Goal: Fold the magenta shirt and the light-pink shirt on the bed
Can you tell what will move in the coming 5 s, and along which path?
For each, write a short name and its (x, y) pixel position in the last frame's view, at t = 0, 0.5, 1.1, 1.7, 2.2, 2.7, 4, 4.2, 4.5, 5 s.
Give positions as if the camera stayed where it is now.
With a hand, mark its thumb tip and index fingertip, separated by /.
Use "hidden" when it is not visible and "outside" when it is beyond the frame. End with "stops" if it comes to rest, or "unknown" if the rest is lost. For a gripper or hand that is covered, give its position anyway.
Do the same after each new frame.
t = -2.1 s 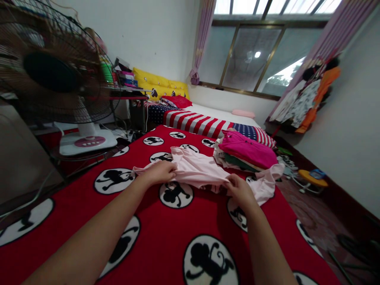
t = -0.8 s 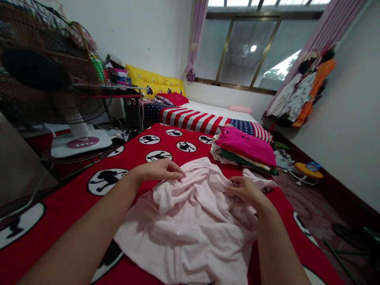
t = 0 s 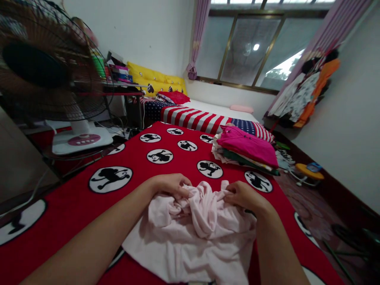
light-pink shirt: (196, 226) (190, 194) (190, 191) (188, 194) (189, 201) (193, 208) (193, 218) (191, 209) (190, 207) (187, 209)
left hand: (192, 192)/(191, 189) (172, 158)/(169, 146) (174, 172)/(173, 161) (143, 194)/(154, 197) (130, 224)/(128, 227) (141, 187)/(153, 185) (196, 170)/(201, 166) (188, 157)/(192, 150) (183, 150)/(183, 148) (184, 160)/(186, 154)
right hand: (227, 197)/(226, 195) (235, 167)/(239, 161) (221, 185)/(225, 178) (239, 223)/(224, 218) (253, 227)/(244, 220) (257, 238)/(250, 233) (255, 199)/(255, 194) (248, 186)/(253, 179) (240, 177)/(242, 176) (246, 184)/(251, 174)

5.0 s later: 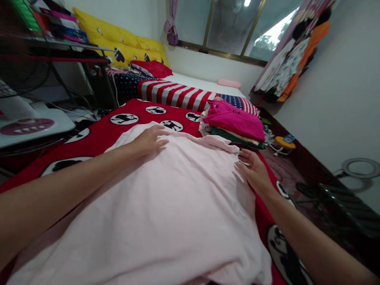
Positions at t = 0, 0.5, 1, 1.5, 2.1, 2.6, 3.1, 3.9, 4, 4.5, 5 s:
light-pink shirt: (175, 194) (176, 203) (175, 198) (172, 199) (168, 204) (170, 196) (174, 192) (178, 172) (179, 173) (175, 184) (172, 173)
left hand: (167, 142)/(169, 136) (166, 168)/(170, 156) outside unknown
right hand: (235, 162)/(240, 151) (261, 234)/(256, 220) (258, 266)/(247, 265) (252, 259)/(247, 256) (251, 259)/(247, 258) (251, 260)/(247, 255) (248, 226)/(251, 229) (201, 217)/(191, 215) (204, 242)/(198, 247) outside (239, 165)/(239, 164)

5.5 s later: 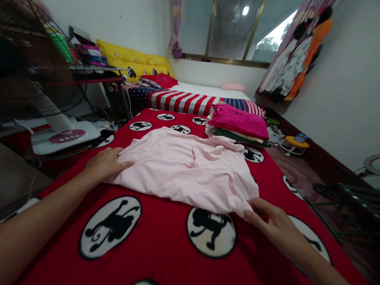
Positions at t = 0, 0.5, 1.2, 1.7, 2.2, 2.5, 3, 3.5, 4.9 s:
light-pink shirt: (185, 168) (186, 168) (184, 179) (186, 178) (184, 176) (183, 174) (184, 175) (182, 167) (184, 168)
left hand: (133, 161)/(124, 153) (122, 154)/(118, 157) (103, 177)/(100, 177) (142, 184)/(142, 182) (116, 182)/(115, 184) (126, 165)/(125, 166) (145, 162)/(146, 163) (204, 186)/(205, 171) (211, 168)/(211, 158)
right hand: (242, 209)/(243, 212) (263, 198)/(258, 193) (273, 234)/(275, 238) (257, 223)/(256, 225) (218, 171)/(218, 158) (235, 163)/(231, 153) (233, 169)/(231, 162) (232, 168)/(234, 159) (230, 168)/(227, 164)

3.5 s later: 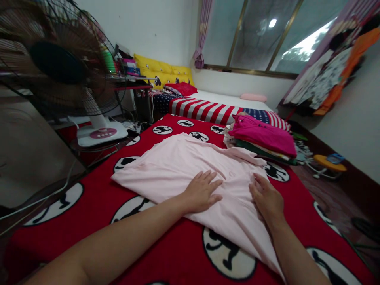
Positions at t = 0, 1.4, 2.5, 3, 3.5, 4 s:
light-pink shirt: (199, 174) (202, 176) (201, 179) (193, 179) (193, 178) (195, 177)
left hand: (222, 198)/(223, 182) (231, 180)/(230, 170) (241, 209)/(241, 190) (244, 213)/(247, 196) (244, 212)/(252, 203) (262, 209)/(268, 212)
right hand: (252, 183)/(254, 174) (251, 183)/(248, 178) (281, 183)/(279, 179) (282, 259)/(286, 266) (283, 263)/(280, 243) outside/(291, 261)

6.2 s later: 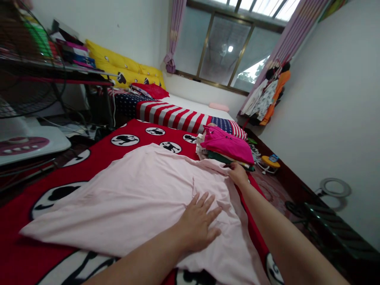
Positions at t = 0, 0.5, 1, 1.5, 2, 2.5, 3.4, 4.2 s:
light-pink shirt: (163, 202) (166, 201) (158, 210) (157, 211) (158, 211) (159, 208) (159, 208) (163, 202)
left hand: (223, 233)/(224, 208) (220, 223)/(220, 203) (178, 177)/(180, 175) (183, 182)/(187, 177) (185, 183)/(190, 178) (187, 185)/(191, 180) (194, 188)/(198, 185) (194, 239)/(204, 233)
right hand: (227, 168)/(227, 165) (225, 160)/(225, 161) (219, 236)/(214, 240) (195, 213)/(191, 214) (192, 214)/(188, 214) (191, 214)/(188, 214) (237, 198)/(241, 214) (231, 198)/(236, 185)

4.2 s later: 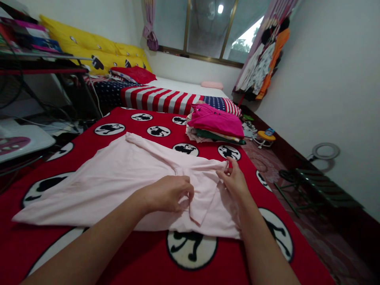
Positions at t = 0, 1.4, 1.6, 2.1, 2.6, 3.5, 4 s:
light-pink shirt: (151, 180) (162, 188) (163, 187) (159, 189) stops
right hand: (218, 170)/(223, 158) (184, 200)/(179, 201) (185, 198)/(180, 200) (196, 183)/(196, 186) (197, 200)/(202, 205) (197, 196)/(196, 195) (226, 169)/(229, 169)

